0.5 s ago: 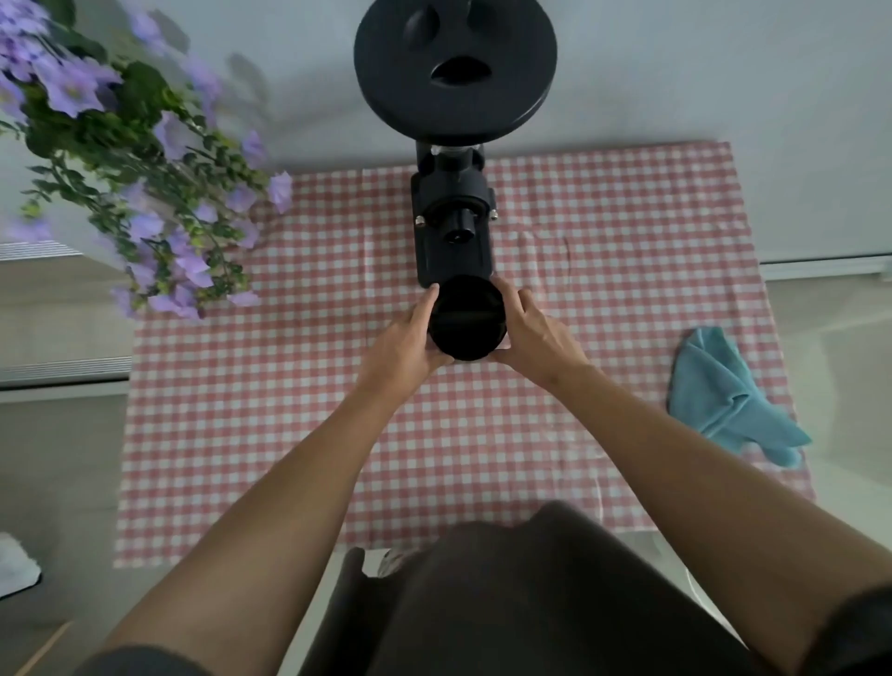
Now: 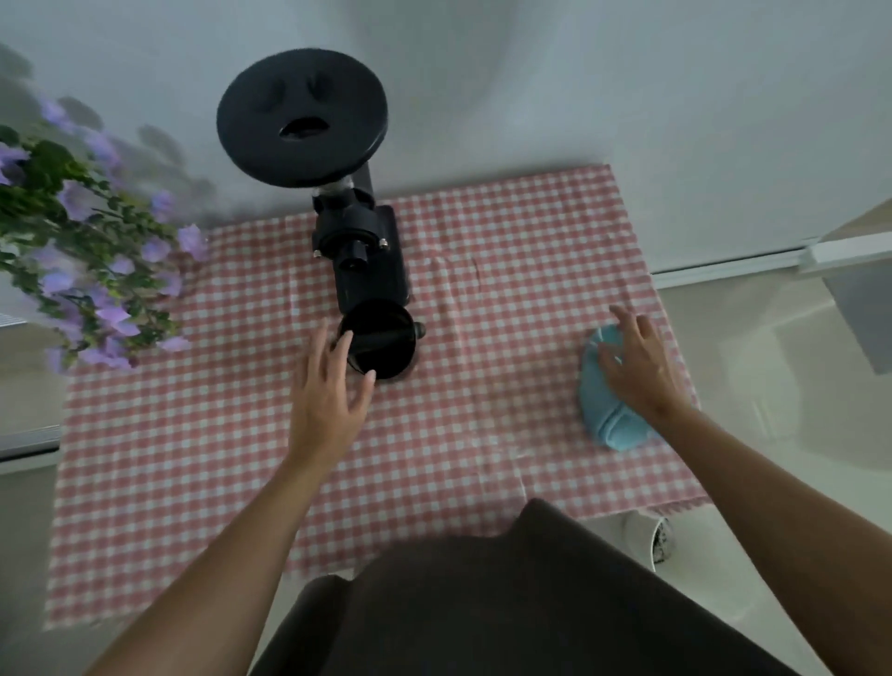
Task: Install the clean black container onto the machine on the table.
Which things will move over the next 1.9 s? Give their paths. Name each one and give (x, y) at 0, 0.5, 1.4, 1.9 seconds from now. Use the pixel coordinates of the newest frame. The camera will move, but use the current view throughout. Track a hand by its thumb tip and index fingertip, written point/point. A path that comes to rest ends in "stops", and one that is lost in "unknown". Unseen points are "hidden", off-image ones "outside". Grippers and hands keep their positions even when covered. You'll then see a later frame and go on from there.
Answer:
light blue cloth: (610, 394) (634, 393) (741, 355) (687, 381)
left hand: (371, 374)/(346, 335) (546, 409)/(534, 384) (634, 322)/(628, 349) (618, 414)/(626, 410)
right hand: (600, 342)/(615, 312) (612, 370)/(628, 347) (755, 305)/(737, 308) (727, 407)/(718, 400)

